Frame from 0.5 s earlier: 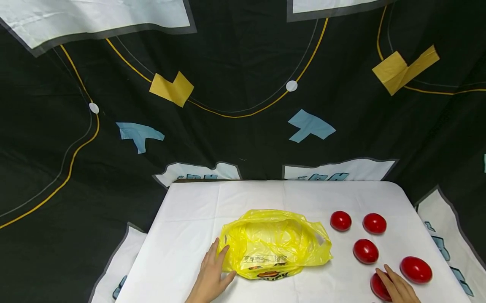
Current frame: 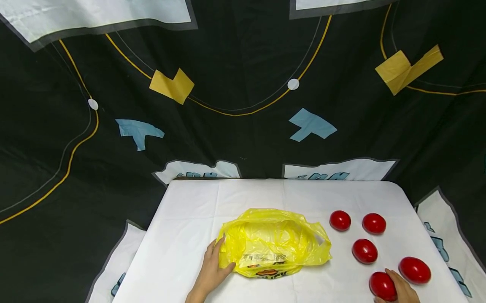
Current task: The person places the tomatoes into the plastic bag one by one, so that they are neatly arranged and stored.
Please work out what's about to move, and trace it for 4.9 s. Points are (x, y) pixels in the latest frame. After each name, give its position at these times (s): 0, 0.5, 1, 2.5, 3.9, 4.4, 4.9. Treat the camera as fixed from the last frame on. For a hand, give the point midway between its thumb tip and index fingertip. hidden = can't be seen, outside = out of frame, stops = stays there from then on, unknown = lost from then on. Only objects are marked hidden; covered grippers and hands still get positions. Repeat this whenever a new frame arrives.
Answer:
red tomato: (384, 286) (384, 286) (383, 285) (377, 285) (352, 269) (333, 265) (323, 266)
right hand: (369, 284) (370, 283) (370, 282) (366, 282) (340, 266) (322, 262) (313, 262)

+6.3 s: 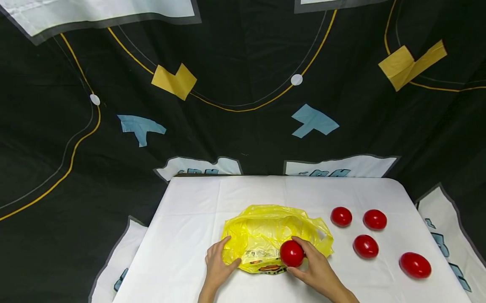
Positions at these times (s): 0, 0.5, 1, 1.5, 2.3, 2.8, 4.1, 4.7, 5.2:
red tomato: (292, 253) (279, 252) (267, 251) (260, 248) (254, 246) (253, 247) (255, 250) stops
right hand: (282, 251) (270, 250) (259, 248) (251, 246) (246, 242) (245, 244) (250, 245) (256, 245) (268, 245)

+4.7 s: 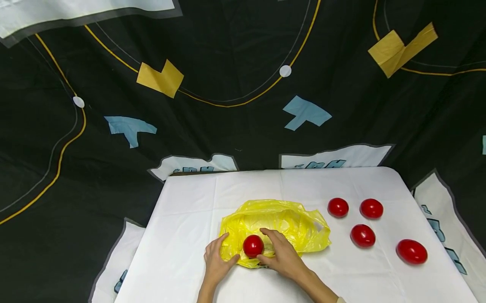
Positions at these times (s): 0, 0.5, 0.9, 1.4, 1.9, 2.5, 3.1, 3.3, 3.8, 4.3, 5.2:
right hand: (252, 241) (265, 240) (278, 240) (303, 238) (341, 242) (378, 251) (393, 252) (398, 252) (408, 254) stops

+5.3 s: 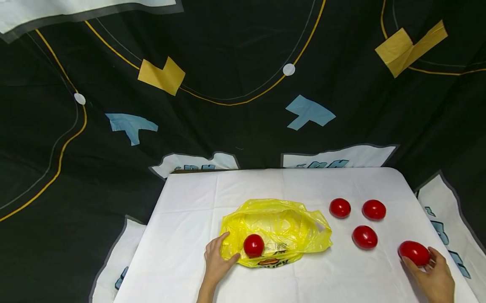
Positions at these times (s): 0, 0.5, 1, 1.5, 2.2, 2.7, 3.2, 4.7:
red tomato: (414, 253) (415, 254) (415, 254) (411, 256) (379, 242) (344, 236) (324, 234) (291, 241)
right hand: (410, 255) (409, 255) (409, 256) (406, 258) (375, 240) (337, 234) (317, 231) (285, 238)

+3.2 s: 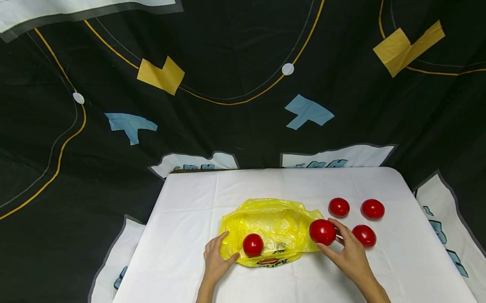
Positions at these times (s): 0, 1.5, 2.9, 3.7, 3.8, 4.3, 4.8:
red tomato: (323, 232) (290, 240) (277, 245) (274, 246) stops
right hand: (316, 230) (284, 237) (270, 241) (268, 243) stops

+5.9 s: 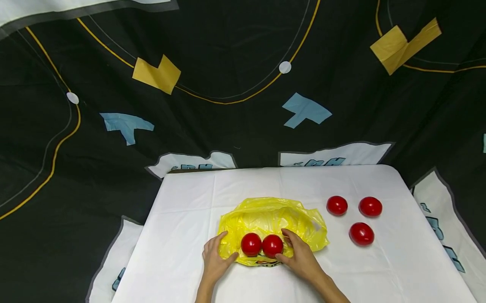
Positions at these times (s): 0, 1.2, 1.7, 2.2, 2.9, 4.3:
right hand: (272, 241) (283, 242) (294, 241) (309, 239) (331, 239) (357, 237)

